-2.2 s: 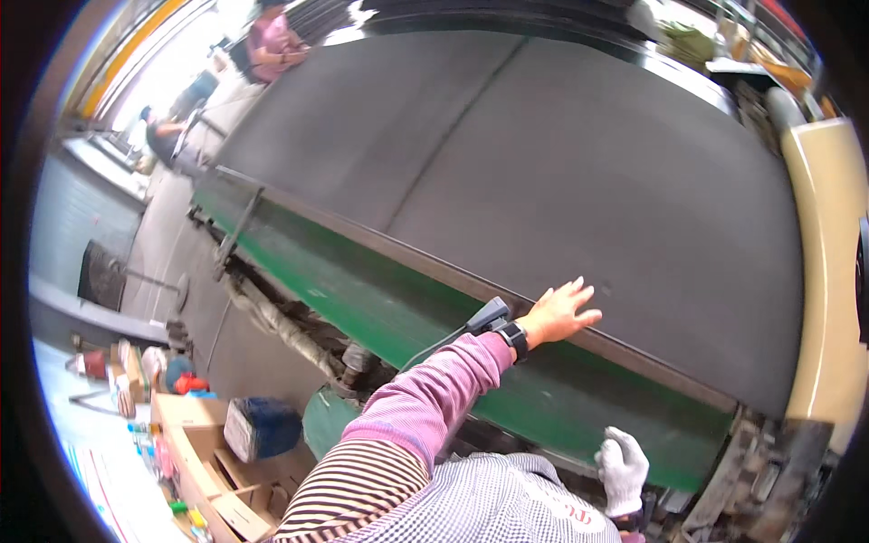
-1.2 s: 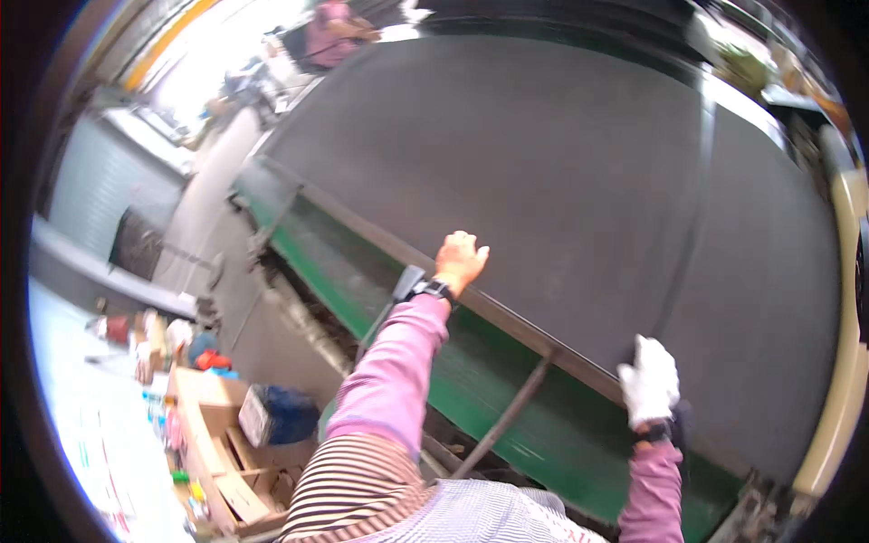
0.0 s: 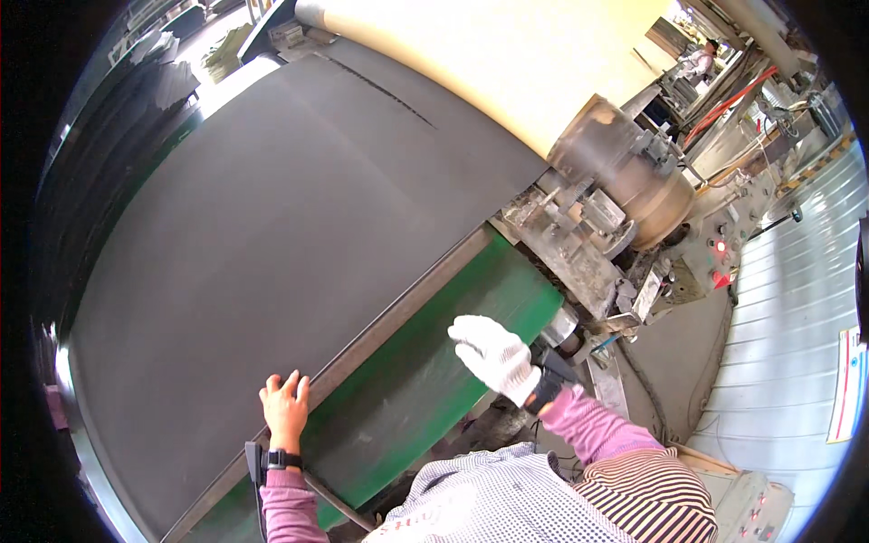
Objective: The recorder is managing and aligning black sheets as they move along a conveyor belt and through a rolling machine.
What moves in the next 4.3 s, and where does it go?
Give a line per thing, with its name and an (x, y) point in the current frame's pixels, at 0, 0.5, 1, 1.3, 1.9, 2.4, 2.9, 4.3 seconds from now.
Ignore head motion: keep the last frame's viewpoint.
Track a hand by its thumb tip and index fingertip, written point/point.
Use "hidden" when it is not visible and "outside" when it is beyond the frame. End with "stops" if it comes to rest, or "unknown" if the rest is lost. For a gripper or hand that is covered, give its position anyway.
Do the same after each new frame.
black sheet: (244, 244) (275, 228) (182, 318) (268, 244) (206, 290) (243, 263) (266, 210) hidden
black sheet: hidden hidden hidden hidden hidden (134, 417) (138, 411) (255, 237)
left hand: (305, 385)/(295, 375) (317, 361)/(303, 346) (303, 370)/(289, 358) (235, 426)/(241, 433) (297, 390)/(286, 386) (224, 445)/(206, 451) (220, 424)/(213, 429) (356, 327)/(340, 314)
right hand: (464, 346)/(459, 331) (471, 407)/(462, 394) (438, 431)/(427, 421) (445, 421)/(436, 408) (435, 407)/(424, 400) (362, 383)/(351, 373) (321, 349)/(306, 330) (460, 411)/(449, 397)

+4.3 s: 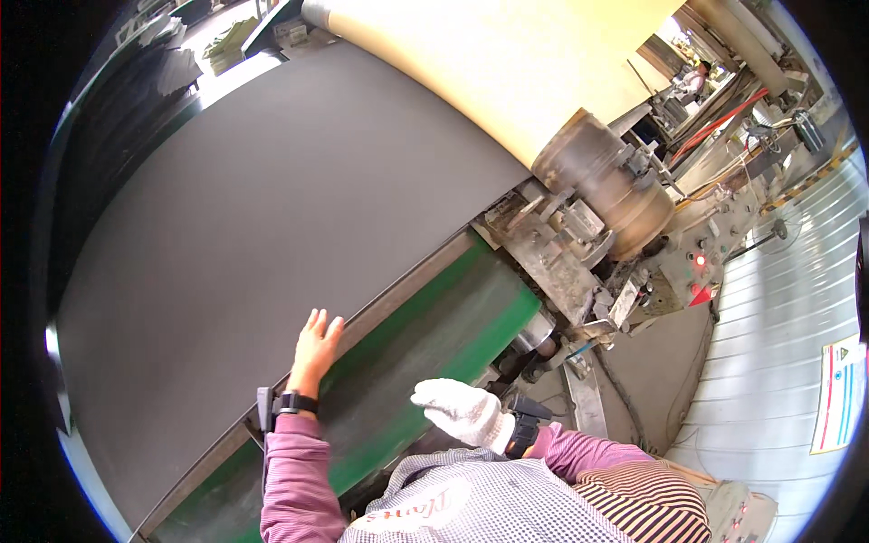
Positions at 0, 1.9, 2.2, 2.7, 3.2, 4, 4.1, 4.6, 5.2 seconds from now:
black sheet: (244, 231) (177, 287) (177, 287) (287, 188) (377, 128) hidden hidden hidden hidden
black sheet: hidden (109, 400) (114, 375) (156, 320) (209, 264) (264, 225) (269, 221) (256, 220) (238, 241)
left hand: (336, 327)/(321, 313) (197, 395)/(186, 395) (187, 429)/(173, 436) (258, 379)/(246, 378) (196, 445)/(196, 448) (306, 340)/(302, 340) (321, 334)/(314, 320) (244, 385)/(244, 396) (228, 404)/(226, 404)
right hand: (434, 413)/(423, 399) (526, 423)/(534, 420) (524, 428)/(536, 424) (319, 325)/(312, 305) (411, 247)/(402, 231) (430, 411)/(421, 398) (428, 425)/(419, 411) (537, 448)/(538, 445) (541, 449)/(544, 440)

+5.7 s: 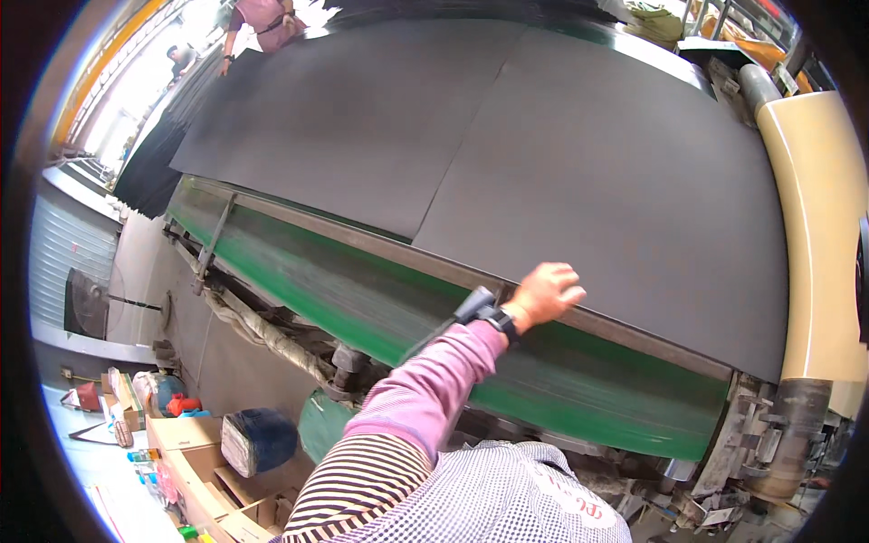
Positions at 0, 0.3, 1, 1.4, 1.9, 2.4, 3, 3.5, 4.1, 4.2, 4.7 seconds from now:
black sheet: (618, 183) (650, 201) (723, 221) (747, 237) hidden hidden hidden hidden hidden hidden hidden
black sheet: (339, 122) (387, 119) (480, 141) (569, 148) (634, 182) (623, 194) (570, 162) (626, 188) (623, 188) (624, 184) (679, 208)
black sheet: hidden hidden hidden hidden hidden (339, 115) (339, 115) (339, 115) (339, 115) (339, 115) (431, 125)
left hand: (580, 294)/(575, 277) (426, 222)/(401, 207) (480, 229)/(468, 230) (421, 247)/(416, 249) (520, 283)/(516, 276) (569, 291)/(564, 267) (539, 287)/(520, 280) (463, 242)/(448, 250) (556, 297)/(550, 268) (535, 268)/(527, 251) (430, 230)/(417, 229)
right hand: (596, 508)/(596, 512) (619, 474)/(618, 473) (643, 310)/(650, 287) (686, 329)/(692, 313) (631, 418)/(636, 408) (581, 456)/(584, 444) (572, 491)/(573, 493) (562, 510)/(562, 510) (569, 506)/(569, 508) stops

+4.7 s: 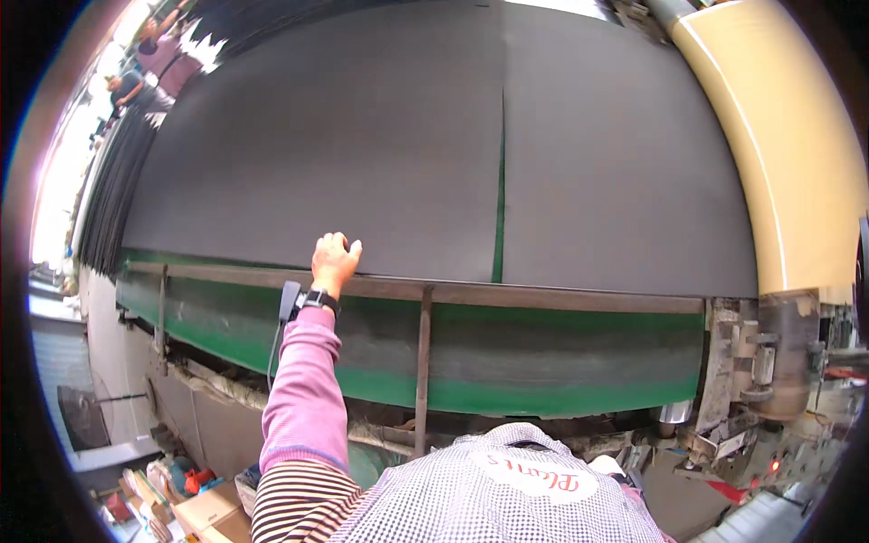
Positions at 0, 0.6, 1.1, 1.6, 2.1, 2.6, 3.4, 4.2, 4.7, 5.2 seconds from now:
black sheet: (319, 136) (455, 127) (537, 134) (631, 161) (584, 162) (478, 140) (701, 168) stops
black sheet: hidden hidden hidden hidden (284, 27) (284, 27) (230, 167) (303, 161) (420, 115) (553, 144)
left hand: (357, 244)/(345, 247) (342, 241)/(341, 243) (397, 266)/(389, 261) (547, 282)/(525, 267) (422, 265)/(419, 243) (446, 259)/(425, 236) (330, 246)/(315, 232) (420, 243)/(405, 243) (329, 252)/(320, 263) (450, 270)/(439, 266)
right hand: (589, 468)/(590, 470) (589, 480)/(591, 479) (574, 467)/(574, 469) (568, 464)/(568, 467) (572, 466)/(573, 467) (581, 450)/(588, 450) (586, 460)/(591, 460) (588, 445)/(591, 446) (590, 475)/(591, 473) (568, 484)/(569, 485)

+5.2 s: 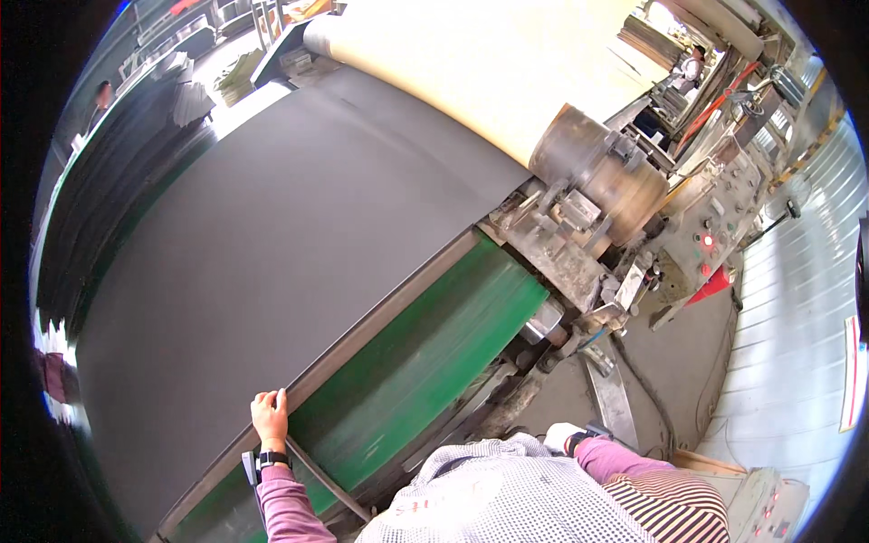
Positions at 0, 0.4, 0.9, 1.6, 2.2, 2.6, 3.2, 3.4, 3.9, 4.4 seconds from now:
black sheet: (244, 265) (295, 212) (263, 250) (269, 250) (245, 260) (344, 178) (344, 178) (344, 178) (344, 178) hidden
black sheet: hidden hidden hidden (88, 391) (88, 391) (139, 408) (198, 317) (205, 306) (246, 267) (262, 263)
left hand: (282, 394)/(277, 397) (347, 337)/(335, 342) (253, 408)/(246, 404) (238, 413)/(232, 412) (314, 356)/(305, 371) (200, 441)/(192, 442) (269, 355)/(249, 353) (254, 359)/(249, 345) (232, 413)/(232, 421) (322, 339)/(303, 342)
right hand: (545, 445)/(552, 444) (540, 438)/(543, 438) (558, 452)/(562, 451) (554, 468)/(556, 466) (542, 431)/(544, 430) (546, 422)/(549, 421) (550, 445)/(553, 447) (549, 443)/(552, 444) (546, 454)/(550, 455) (544, 454)/(546, 456)

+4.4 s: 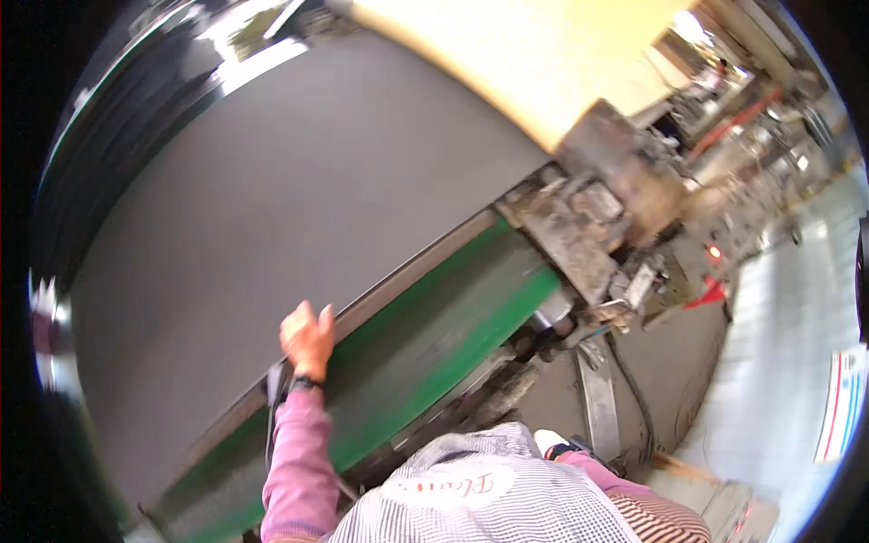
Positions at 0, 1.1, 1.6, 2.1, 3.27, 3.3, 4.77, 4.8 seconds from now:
black sheet: (272, 224) (211, 246) (263, 206) (268, 181) (413, 95) (418, 94) hidden hidden
black sheet: hidden hidden hidden hidden (234, 230) (235, 224) (194, 259) (202, 254)
left hand: (329, 309)/(308, 310) (249, 354)/(241, 352) (264, 360)/(242, 347) (304, 324)/(287, 300) (218, 408)/(216, 411) (221, 403)/(219, 407) (276, 343)/(267, 344) (263, 349)/(258, 354)
right hand: (535, 440)/(536, 443) (527, 388)/(533, 389) (515, 408)/(529, 405) (341, 294)/(340, 265) (446, 217)/(444, 196) (451, 212)/(449, 193) (539, 389)/(543, 391) (541, 392)/(544, 394)

